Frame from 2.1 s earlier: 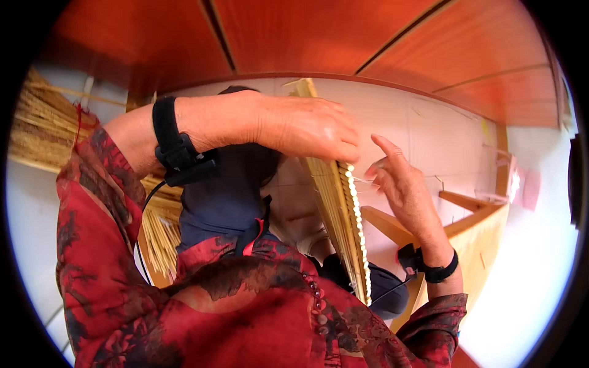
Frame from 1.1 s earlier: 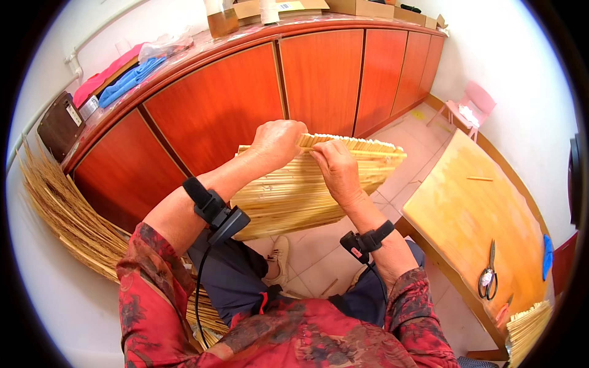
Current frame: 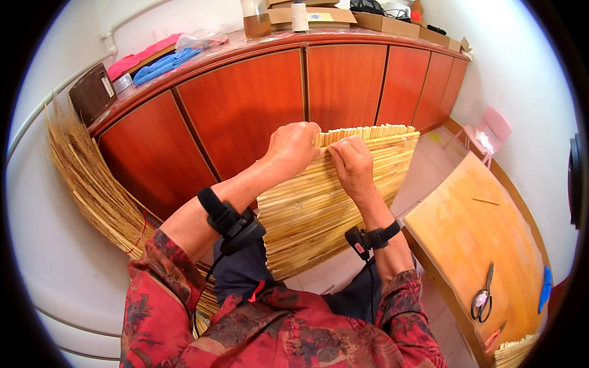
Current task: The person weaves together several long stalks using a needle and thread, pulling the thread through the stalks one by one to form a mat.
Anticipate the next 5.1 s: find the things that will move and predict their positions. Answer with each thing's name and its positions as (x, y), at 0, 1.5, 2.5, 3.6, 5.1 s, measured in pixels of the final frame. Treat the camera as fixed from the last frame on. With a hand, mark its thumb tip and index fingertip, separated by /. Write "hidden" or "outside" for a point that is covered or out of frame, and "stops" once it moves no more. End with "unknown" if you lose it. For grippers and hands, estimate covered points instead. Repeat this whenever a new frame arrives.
woven stalk mat: (322, 198) (338, 225) (339, 224) (338, 237) (339, 224)
needle with white thread: hidden hidden (315, 223) (347, 257) (309, 229)
left hand: (319, 151)/(314, 136) (301, 223)/(297, 206) (304, 233)/(296, 225) (301, 236)/(297, 229) (301, 230)/(300, 222)
right hand: (331, 149)/(335, 149) (304, 231)/(311, 230) (329, 217)/(319, 226) (377, 280)/(377, 283) (311, 233)/(311, 230)

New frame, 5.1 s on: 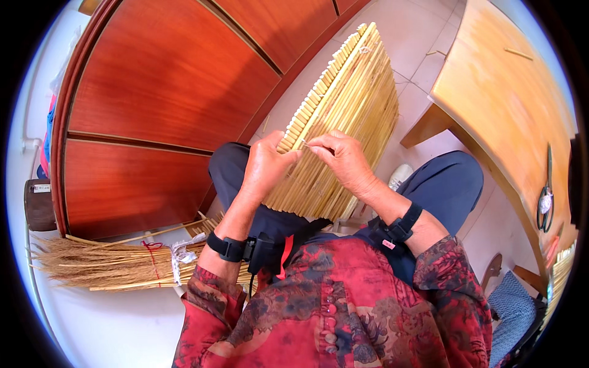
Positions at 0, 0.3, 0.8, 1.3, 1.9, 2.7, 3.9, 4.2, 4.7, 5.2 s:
woven stalk mat: (342, 120) (342, 116) (341, 117) (346, 116) (372, 130) (372, 136) (365, 132) (364, 131) stops
needle with white thread: (308, 145) (307, 144) (310, 143) (315, 149) (344, 175) (347, 181) (340, 179) (336, 178) stops
left hand: (298, 153)/(292, 142) (298, 151)/(292, 141) (299, 152)/(292, 142) (304, 157)/(295, 144) (327, 183)/(320, 168) (329, 188)/(324, 176) (323, 187)/(316, 174) stops
right hand: (313, 150)/(311, 145) (313, 149)/(311, 144) (315, 148)/(312, 145) (321, 150)/(320, 147) (355, 183)/(355, 178) (362, 189)/(358, 181) (351, 184)/(349, 182) (347, 181)/(347, 177) stops

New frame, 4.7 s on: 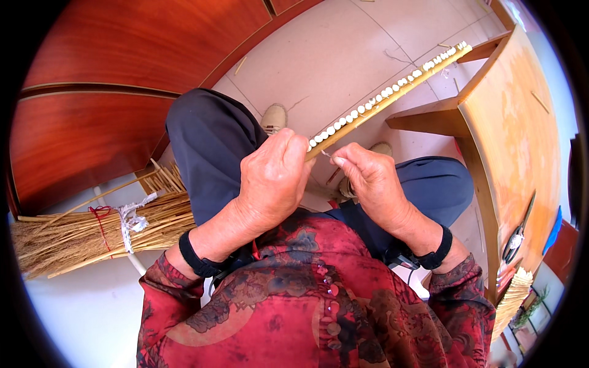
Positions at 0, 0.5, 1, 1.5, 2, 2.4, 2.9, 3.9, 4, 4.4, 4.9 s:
woven stalk mat: (374, 109) (373, 108) (372, 107) (378, 108) (392, 110) (308, 141) (386, 226) (517, 184) (515, 183) (518, 185) (516, 188)
needle with white thread: (327, 155) (326, 154) (324, 152) (326, 150) (338, 173) hidden hidden hidden hidden hidden hidden
left hand: (306, 160)/(304, 146) (305, 159)/(302, 145) (304, 158)/(301, 143) (306, 157)/(303, 143) (294, 168)/(297, 152) (251, 253)/(256, 249) (296, 286)/(308, 293) (404, 252)/(428, 244) (404, 252)/(427, 244) (404, 248)/(433, 251) (392, 251)/(421, 250)
right hand: (337, 161)/(340, 159) (337, 159)/(337, 156) (336, 158)/(334, 152) (332, 154)/(331, 151) (363, 156)/(334, 148) (362, 171)/(361, 148) (405, 234)/(405, 213) (423, 221)/(414, 219) (423, 223)/(415, 222) (420, 219)/(416, 215) (422, 221)/(419, 217)

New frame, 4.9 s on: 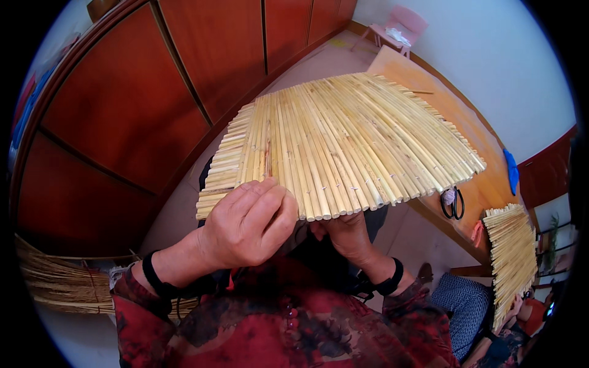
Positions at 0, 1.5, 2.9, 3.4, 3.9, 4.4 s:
woven stalk mat: (333, 143) (324, 145) (335, 130) (308, 136) (302, 137) (290, 127)
left hand: (281, 215)/(288, 199) (273, 213)/(279, 197) (270, 213)/(277, 197) (244, 226)/(245, 216) (256, 189)/(262, 178) (258, 193)/(263, 179)
right hand: (314, 209)/(310, 208) (306, 202)/(302, 214) (326, 219)/(307, 204) (319, 198)/(305, 201) (290, 217)/(279, 225) (264, 183)/(269, 177)

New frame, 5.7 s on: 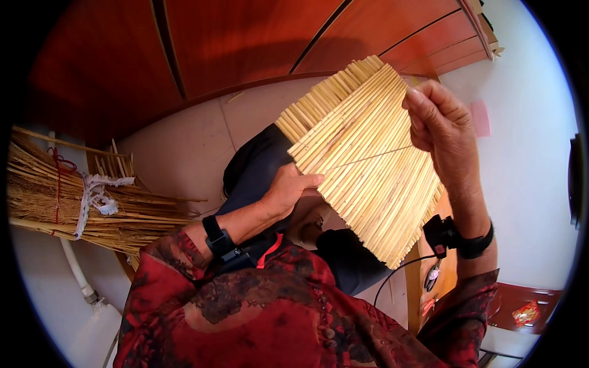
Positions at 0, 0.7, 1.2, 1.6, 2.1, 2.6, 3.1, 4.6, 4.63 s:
woven stalk mat: (368, 152) (360, 143) (343, 130) (328, 138) (331, 135) (325, 125) stops
needle with white thread: (370, 157) (322, 189) (306, 190) (321, 181) (302, 158) (292, 158) (330, 161) (317, 155) (320, 154)
left hand: (321, 176)/(324, 165) (299, 170)/(302, 147) (295, 173)/(296, 148) (291, 147)/(293, 130) (290, 159)/(293, 139) (278, 164)/(280, 140) (289, 160)/(289, 138) (285, 153)/(289, 130) (284, 152)/(288, 130)
right hand: (414, 91)/(408, 108) (349, 188)/(348, 187) (330, 167)/(324, 169) (351, 183)/(343, 186) (301, 179)/(310, 165) (291, 165)/(291, 168) (345, 162)/(325, 170) (342, 157)/(323, 161) (342, 159)/(326, 161)

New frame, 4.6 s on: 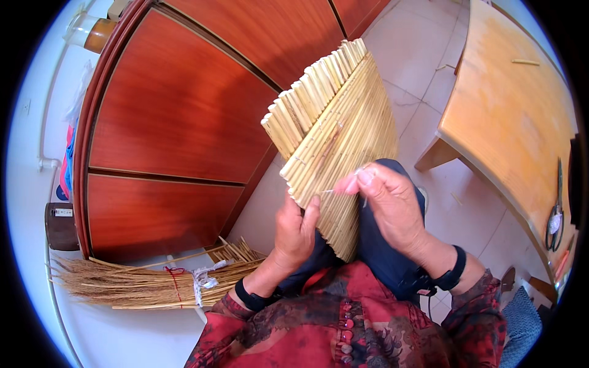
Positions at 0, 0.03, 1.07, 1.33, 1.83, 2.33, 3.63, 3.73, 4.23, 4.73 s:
woven stalk mat: (339, 143) (337, 143) (341, 148) (339, 146) (338, 146) (337, 141) (340, 133) (340, 133) (345, 131) (353, 142)
needle with white thread: (331, 190) (337, 185) (403, 179) (393, 163) (350, 204) (327, 207) hidden hidden hidden (346, 218)
left hand: (317, 199)/(309, 176) (316, 199)/(308, 176) (316, 209)/(307, 184) (315, 211)/(305, 185) (315, 212)/(303, 186) (310, 216)/(302, 193) (319, 221)/(309, 196) (319, 221)/(308, 195) (314, 217)/(301, 191) (306, 202)/(298, 180)
right hand: (361, 174)/(346, 190) (366, 174)/(353, 186) (485, 161)/(488, 164) (484, 122)/(477, 123) (357, 181)/(340, 170) (341, 205)/(334, 199) (327, 217)/(301, 192) (327, 217)/(302, 192) (324, 213)/(303, 185) (362, 218)/(360, 213)

